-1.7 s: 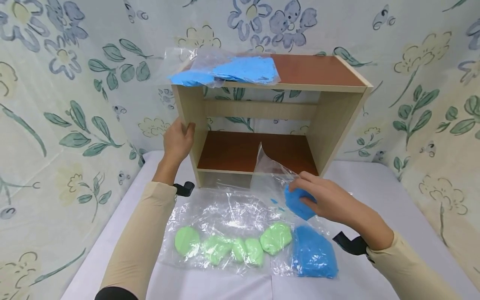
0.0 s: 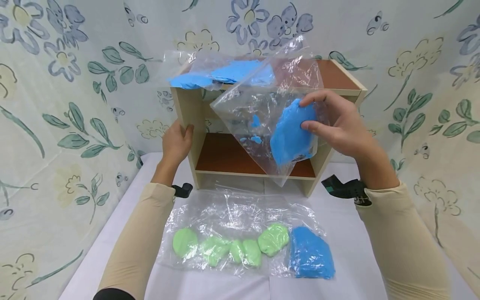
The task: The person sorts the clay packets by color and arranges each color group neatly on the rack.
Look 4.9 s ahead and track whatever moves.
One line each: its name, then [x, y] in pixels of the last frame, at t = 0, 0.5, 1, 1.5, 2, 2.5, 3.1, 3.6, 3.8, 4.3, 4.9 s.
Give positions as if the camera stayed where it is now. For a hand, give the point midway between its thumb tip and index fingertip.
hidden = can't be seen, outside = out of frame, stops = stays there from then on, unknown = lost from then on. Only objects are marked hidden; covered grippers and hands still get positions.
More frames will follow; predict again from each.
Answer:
blue clay packet: [293, 133] [304, 105] [300, 77] [293, 73] [283, 74] [281, 73] [290, 71] stops
right hand: [306, 116] [322, 80] [326, 56] [323, 50] [277, 77] [273, 85] [275, 95] [290, 191] [308, 215] [316, 237] [316, 232]

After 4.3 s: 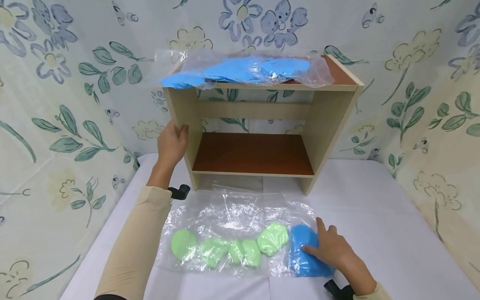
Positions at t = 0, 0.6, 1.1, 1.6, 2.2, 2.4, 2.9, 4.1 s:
blue clay packet: [309, 251] [310, 245] [304, 243] [316, 232] [316, 215] [310, 212] [296, 205] [294, 175]
right hand: [315, 236] [314, 231] [305, 232] [320, 224] [322, 211] [317, 208] [305, 205] [303, 164]

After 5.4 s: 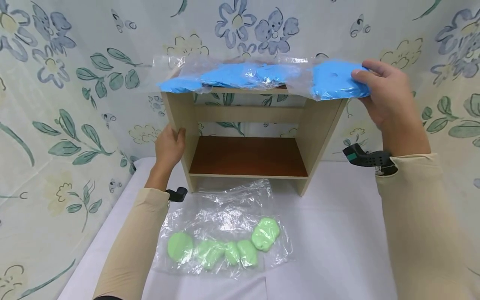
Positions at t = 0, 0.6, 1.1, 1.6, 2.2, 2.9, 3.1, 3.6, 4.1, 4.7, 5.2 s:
blue clay packet: [339, 81] [329, 80] [321, 80] [327, 82] stops
green clay packet: [265, 234] [265, 234] [265, 234] [265, 234] [264, 232] [267, 223] [266, 212] [252, 171] [240, 161] [222, 154] [216, 161]

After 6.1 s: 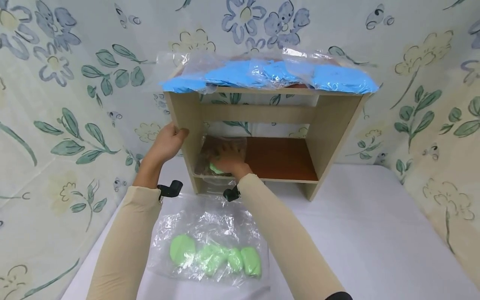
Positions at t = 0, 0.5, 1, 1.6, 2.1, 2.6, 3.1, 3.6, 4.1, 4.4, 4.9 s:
green clay packet: [218, 166] [218, 163] [222, 161] [215, 156] stops
right hand: [214, 148] [223, 157] [227, 166] [220, 162] [218, 160] [217, 158] [230, 168] [257, 222] [255, 232] [259, 231] [262, 229]

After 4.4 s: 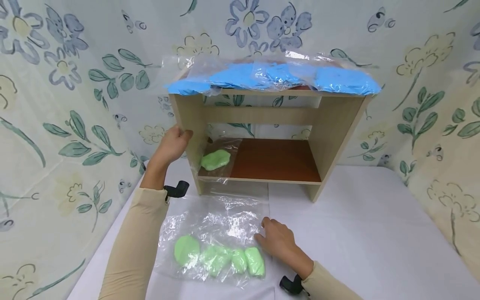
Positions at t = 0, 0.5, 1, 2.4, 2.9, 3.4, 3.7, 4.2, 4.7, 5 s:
green clay packet: [254, 262] [256, 259] [258, 249] [279, 226] [285, 213] [282, 188] [276, 171] [267, 159] [239, 168] [237, 165]
right hand: [262, 232] [265, 230] [260, 228] [274, 218] [281, 202] [279, 176] [274, 159] [266, 144] [242, 154] [239, 153]

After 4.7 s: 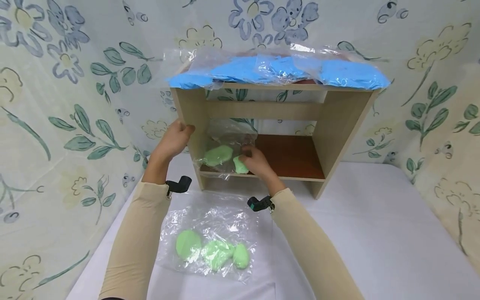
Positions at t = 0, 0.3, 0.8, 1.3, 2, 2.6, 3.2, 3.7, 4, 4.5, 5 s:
green clay packet: [241, 256] [241, 256] [241, 256] [241, 256] [241, 256] [241, 256] [241, 256] [241, 256] [241, 256] [240, 257] [247, 241]
right hand: [245, 150] [241, 149] [227, 161] [231, 163] [237, 153] [234, 155] [245, 156] [256, 189] [256, 219] [240, 250] [248, 238]

